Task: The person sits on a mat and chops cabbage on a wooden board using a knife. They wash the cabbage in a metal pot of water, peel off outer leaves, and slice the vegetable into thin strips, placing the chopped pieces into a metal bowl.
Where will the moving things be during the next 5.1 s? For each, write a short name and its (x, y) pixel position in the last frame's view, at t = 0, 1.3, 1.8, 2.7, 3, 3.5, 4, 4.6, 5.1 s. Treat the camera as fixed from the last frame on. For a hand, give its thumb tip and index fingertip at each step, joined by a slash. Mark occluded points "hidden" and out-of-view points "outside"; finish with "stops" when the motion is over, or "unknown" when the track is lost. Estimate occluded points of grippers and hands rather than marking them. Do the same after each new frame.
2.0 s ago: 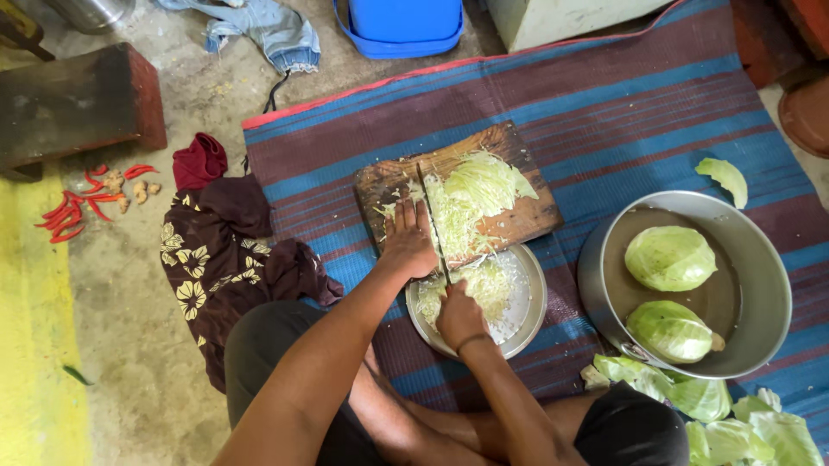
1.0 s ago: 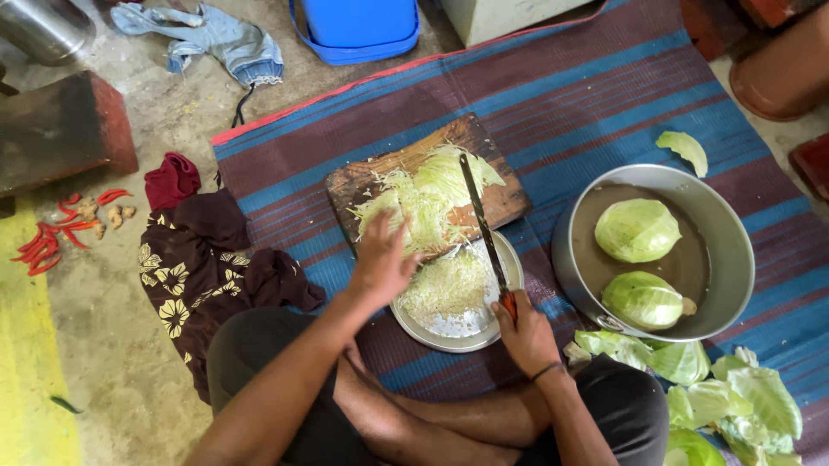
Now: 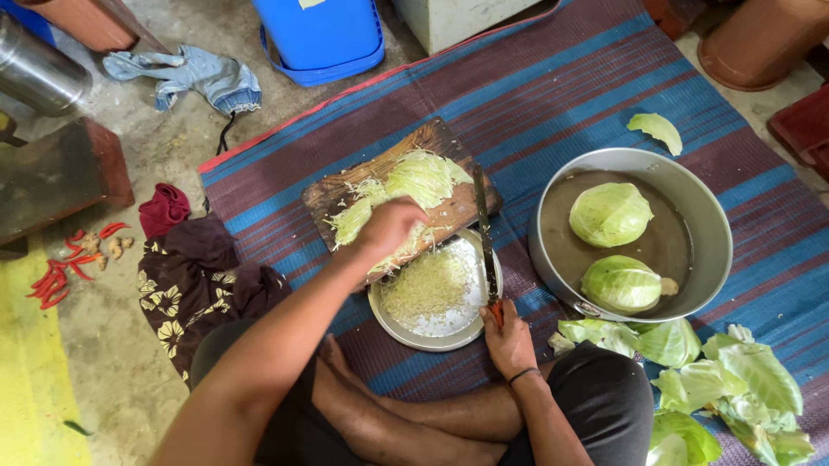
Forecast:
long knife with orange handle: (487, 246) (488, 246) (489, 250) (489, 251) (488, 251) (486, 251) (437, 231) (411, 200) (396, 201)
pile of shredded cabbage: (368, 220) (368, 220) (368, 220) (368, 220) (368, 220) (387, 225) (387, 209) (385, 208) (372, 200)
left hand: (416, 221)/(427, 224) (408, 276)/(402, 274) (453, 278)/(457, 254) (441, 245)/(441, 224) (427, 260)/(440, 247) (366, 217)/(371, 203) (390, 215)/(377, 192) (384, 218)/(370, 194) (381, 216)/(366, 193)
right hand: (485, 311)/(495, 308) (486, 310)/(496, 306) (486, 311)/(497, 306) (485, 312)/(495, 311) (484, 314)/(495, 310) (486, 313)/(496, 311) (458, 292)/(466, 287) (440, 251)/(453, 244) (410, 256)/(424, 254)

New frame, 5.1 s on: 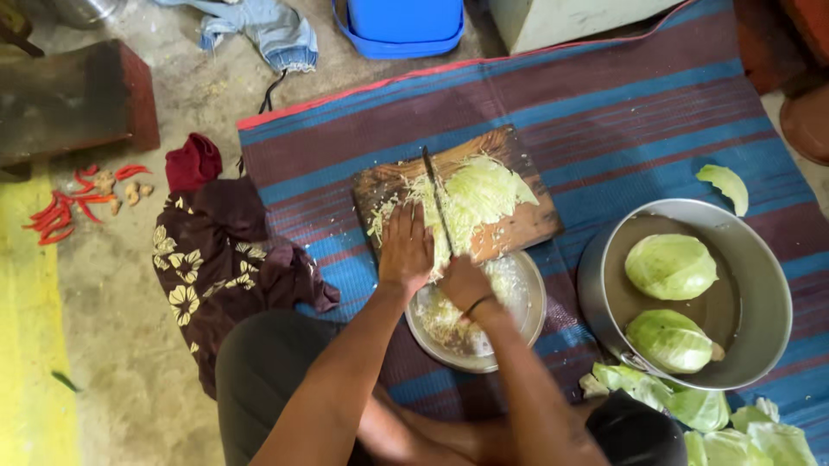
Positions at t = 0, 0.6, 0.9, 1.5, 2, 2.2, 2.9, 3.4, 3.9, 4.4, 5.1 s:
long knife with orange handle: (443, 220) (445, 219) (441, 235) (448, 236) (444, 239) (436, 243) (437, 234) (436, 242) (434, 230) (431, 233) (434, 242)
left hand: (429, 236)/(417, 208) (429, 237)/(418, 209) (430, 237)/(418, 208) (443, 264)/(422, 215) (434, 264)/(426, 220) (432, 265)/(423, 222) stops
right hand: (447, 281)/(461, 280) (452, 272)/(464, 271) (453, 294)/(468, 290) (462, 294)/(476, 291) (456, 300)/(467, 293) (451, 311)/(463, 305) (451, 303)/(465, 296) (448, 305)/(461, 299) (445, 293)/(460, 280) (446, 303)/(457, 295) (443, 311)/(458, 304)

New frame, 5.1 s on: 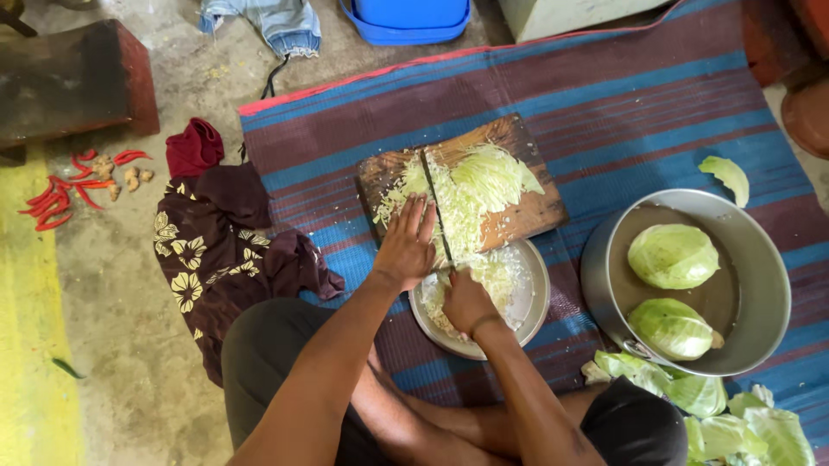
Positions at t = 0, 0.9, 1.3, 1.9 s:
right hand: (449, 290)/(464, 283) (451, 278)/(466, 266) (454, 277)/(467, 271) (455, 296)/(469, 292)

